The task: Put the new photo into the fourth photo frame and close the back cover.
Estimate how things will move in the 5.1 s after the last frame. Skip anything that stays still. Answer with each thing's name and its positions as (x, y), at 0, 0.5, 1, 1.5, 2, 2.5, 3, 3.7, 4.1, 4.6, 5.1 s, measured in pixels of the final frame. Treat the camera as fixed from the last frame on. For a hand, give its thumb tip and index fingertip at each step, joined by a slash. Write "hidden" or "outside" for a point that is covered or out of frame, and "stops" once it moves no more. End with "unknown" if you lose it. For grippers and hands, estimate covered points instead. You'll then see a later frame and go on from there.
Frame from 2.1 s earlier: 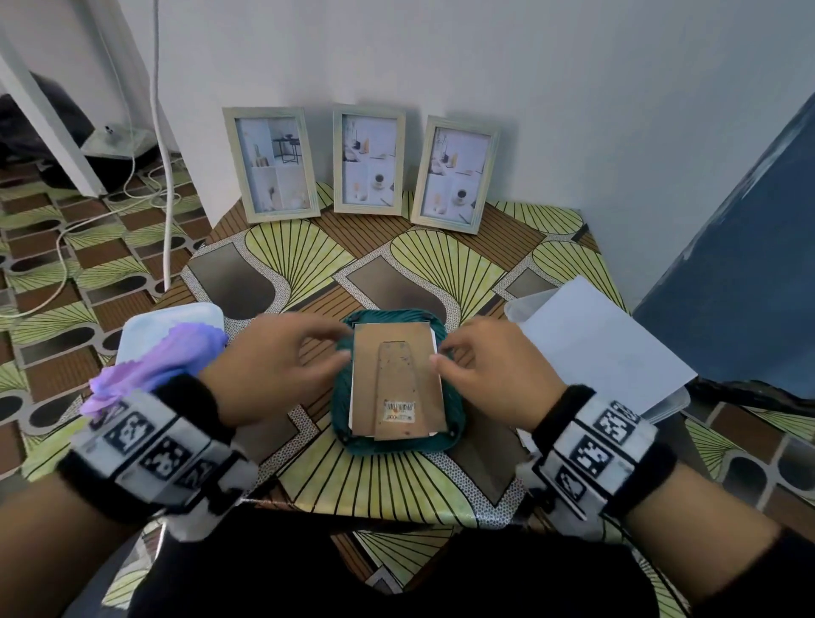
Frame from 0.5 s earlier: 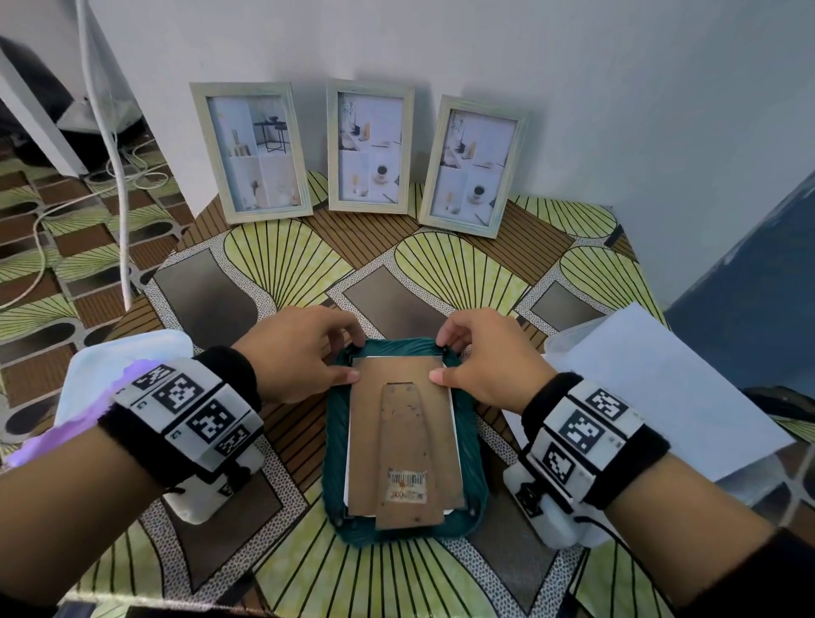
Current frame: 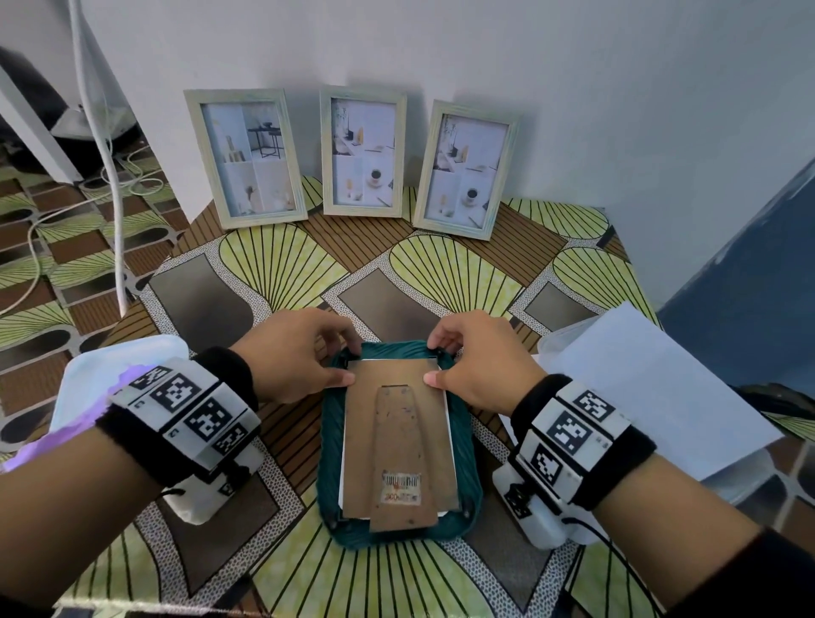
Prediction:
green photo frame: (399, 442) (399, 442) (398, 445) (396, 461) (393, 461) (392, 465) (394, 466) (391, 461) (393, 473) (364, 465) (356, 480)
left hand: (358, 377)/(361, 356) (356, 376)/(356, 360) (353, 374)/(353, 354) (346, 557)/(340, 522) (342, 536)/(331, 528) (340, 545)/(347, 514) (357, 536)/(359, 516) (361, 520)/(336, 539) (383, 524)/(380, 488) (278, 501)/(346, 456) (259, 538)/(309, 447)
right hand: (421, 376)/(425, 349) (421, 374)/(425, 357) (429, 382)/(425, 363) (446, 521)/(421, 470) (442, 514)/(427, 469) (436, 513)/(418, 478) (453, 519)/(451, 486) (449, 497)/(449, 508) (454, 414)/(450, 413) (436, 399)/(421, 379) (460, 379)/(455, 426)

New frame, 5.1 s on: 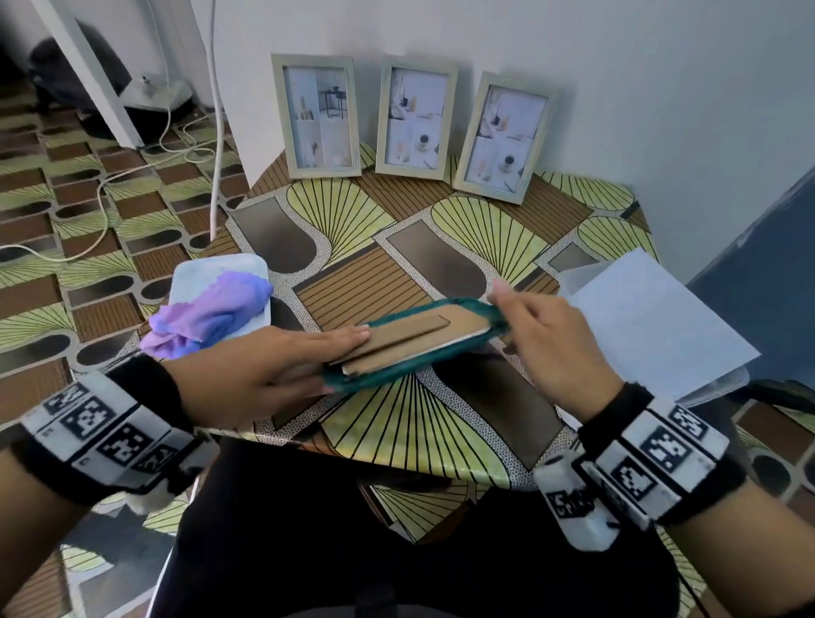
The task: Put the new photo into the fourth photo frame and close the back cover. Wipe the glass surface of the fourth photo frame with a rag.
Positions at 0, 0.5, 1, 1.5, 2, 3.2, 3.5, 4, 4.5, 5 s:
green photo frame: (410, 343) (399, 319) (384, 342) (384, 341) (383, 344) (388, 339) (387, 337) (380, 336) (391, 329) (385, 326)
purple rag: (208, 313) (208, 313) (208, 313) (214, 302) (227, 275) (358, 331) (371, 342) (385, 318) (397, 286) (363, 298)
left hand: (334, 383)/(372, 327) (363, 340)/(378, 331) (332, 386)/(339, 405) (226, 319)/(230, 277) (207, 286)/(246, 252) (337, 360)/(343, 291) (350, 388)/(347, 305) (368, 379)/(356, 285) (367, 381)/(354, 276) (370, 377)/(355, 272)
right hand: (494, 279)/(485, 325) (444, 287)/(447, 265) (405, 319)/(409, 279) (415, 344)/(426, 296) (411, 349)/(426, 303) (354, 332)/(388, 303) (397, 346)/(374, 308) (385, 344)/(377, 305) (415, 316)/(385, 284) (374, 332)/(344, 290)

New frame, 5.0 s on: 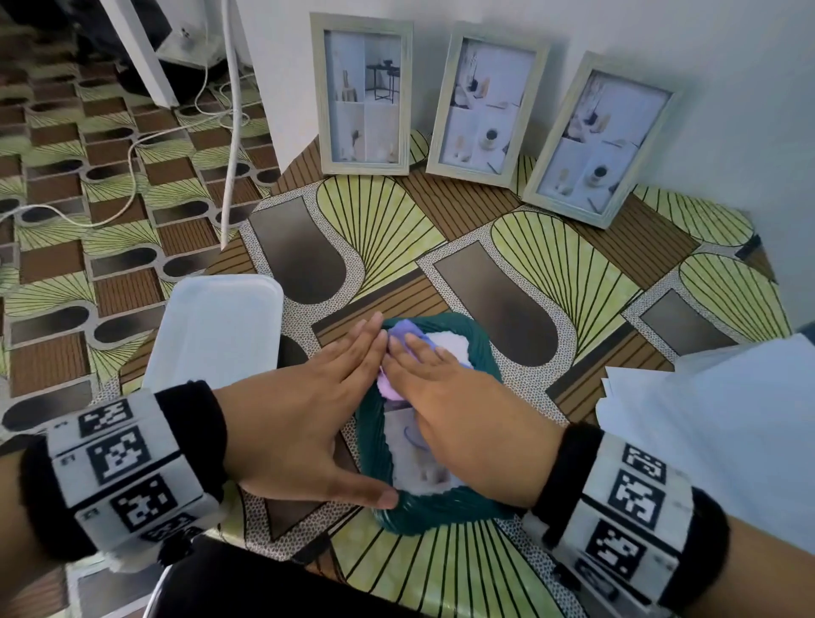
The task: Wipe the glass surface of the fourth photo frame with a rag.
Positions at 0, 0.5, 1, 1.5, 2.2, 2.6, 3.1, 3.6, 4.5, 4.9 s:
purple rag: (400, 357) (418, 450) (479, 428) (415, 364) (450, 478) (457, 411) (394, 370) (449, 499) (396, 374) (416, 467)
left hand: (404, 498)/(393, 326) (402, 479)/(388, 329) (398, 490)/(389, 332) (398, 491)/(391, 330) (395, 493)/(389, 331) (397, 496)/(390, 332) (399, 491)/(390, 329) (396, 494)/(390, 331) (403, 485)/(389, 326) (401, 487)/(388, 327)
right hand: (410, 402)/(376, 340) (433, 475)/(375, 441) (502, 448)/(456, 427) (443, 389)/(400, 329) (470, 486)/(413, 436) (474, 429)/(433, 368) (414, 422)/(374, 340) (463, 502)/(410, 459) (417, 409)/(380, 334) (435, 472)/(388, 428)

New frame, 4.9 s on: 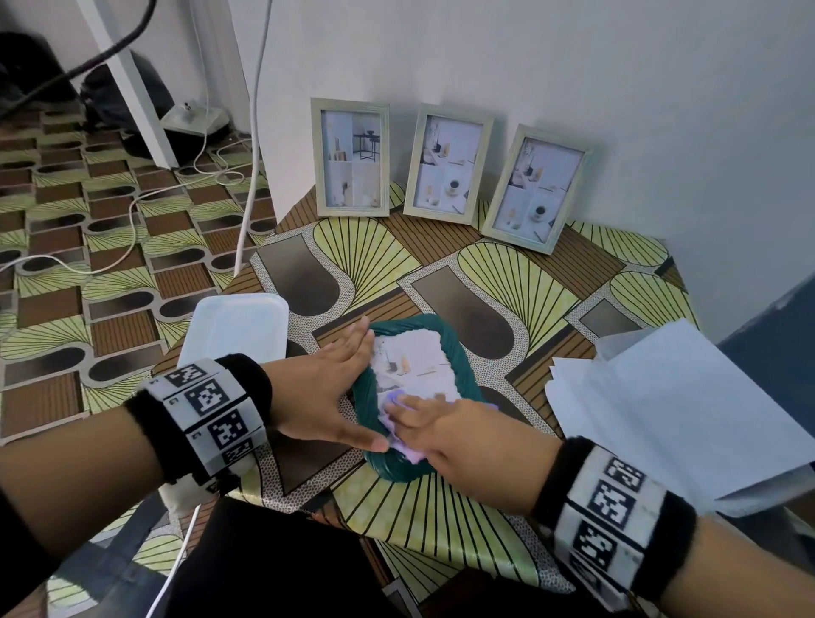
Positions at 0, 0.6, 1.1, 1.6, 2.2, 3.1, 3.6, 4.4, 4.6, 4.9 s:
green photo frame: (415, 396) (417, 398) (418, 400) (430, 400) (430, 400) (420, 397) (418, 397) (420, 397) (429, 400) (465, 376)
purple rag: (400, 423) (422, 352) (432, 356) (484, 385) (473, 396) (384, 332) (236, 340) stops
left hand: (389, 445)/(375, 328) (394, 447)/(378, 328) (378, 430)/(401, 318) (457, 424)/(468, 318) (472, 417)/(465, 380) (358, 352)/(383, 358) (244, 372)/(270, 334) (405, 393)/(390, 330) (408, 405)/(396, 333) (394, 392)/(393, 324)
right hand: (416, 436)/(377, 407) (448, 358)/(419, 343) (441, 360)/(419, 357) (525, 354)/(493, 363) (535, 375)/(487, 379) (469, 381)/(458, 363) (445, 384)/(437, 361) (465, 383)/(464, 358) (456, 387)/(457, 372) (526, 346)/(530, 321)

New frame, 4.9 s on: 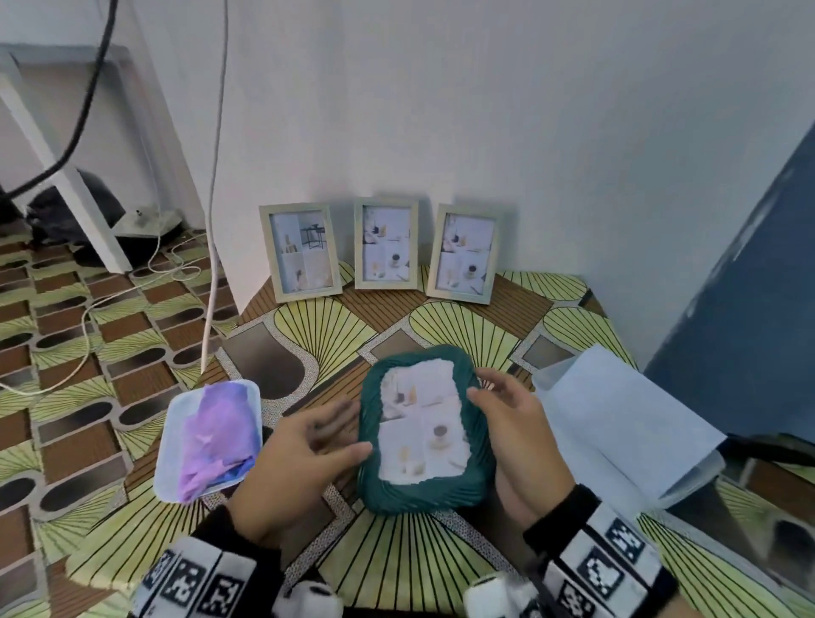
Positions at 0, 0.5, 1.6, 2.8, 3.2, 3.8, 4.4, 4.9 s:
green photo frame: (424, 428) (448, 333) (504, 299) (567, 257) (560, 268) stops
stack of white paper sheets: (570, 452) (570, 452) (570, 452) (570, 452) (570, 452) (570, 452) (570, 452) (612, 468)
clear plastic container: (624, 435) hidden hidden hidden hidden hidden (634, 419) (633, 439)
left hand: (363, 456)/(355, 393) (358, 351)/(363, 293) (443, 318)/(437, 253) (539, 269)/(531, 223) (532, 285)/(526, 229) (526, 297)/(527, 281) (525, 424)/(528, 397) (528, 431)/(522, 398)
right hand: (470, 392)/(471, 370) (515, 295)/(465, 287) (561, 281)/(556, 241) (604, 248)/(602, 232) (595, 259)/(591, 246) (608, 286)/(613, 281) (648, 381)/(631, 379) (680, 446)/(656, 408)

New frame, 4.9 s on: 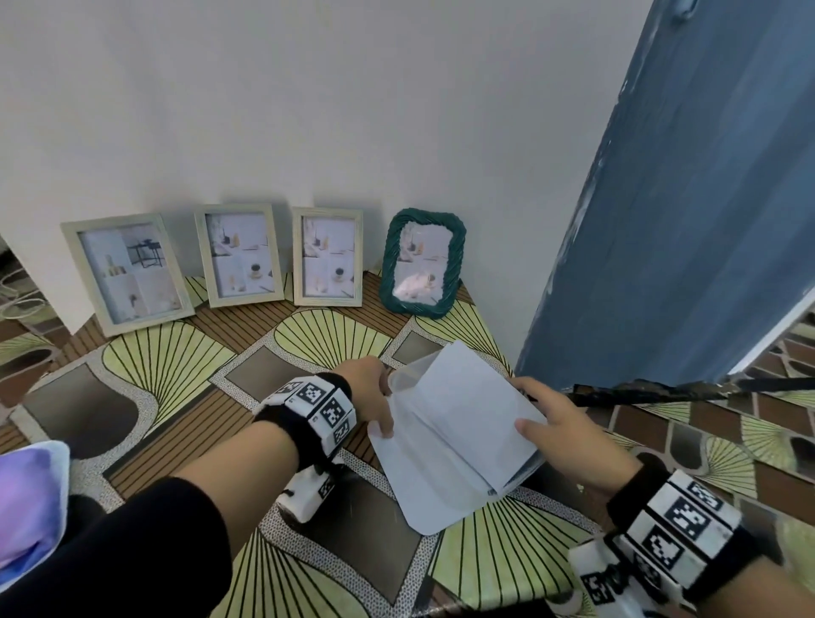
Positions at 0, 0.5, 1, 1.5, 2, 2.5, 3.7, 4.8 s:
stack of white paper sheets: (424, 469) (429, 459) (426, 448) (325, 437) (285, 442) (273, 436) (317, 402) (528, 330)
clear plastic container: (458, 429) (504, 398) (520, 396) (443, 423) (431, 430) (449, 429) stops
white rectangular photo paper: (476, 414) (522, 390) (539, 390) (459, 406) (441, 397) (429, 422) (429, 422) (469, 412)
left hand: (391, 432)/(385, 400) (394, 431)/(383, 402) (385, 432)/(394, 388) (279, 431)/(295, 382) (227, 457)/(240, 419) (216, 442)/(208, 417) (252, 422)/(228, 359) (446, 384)/(474, 339)
right hand: (518, 422)/(493, 391) (558, 422)/(550, 385) (565, 422)/(562, 388) (503, 417)/(483, 383) (397, 407)/(403, 367) (293, 431)/(291, 407) (348, 402)/(333, 374) (563, 324)/(566, 314)

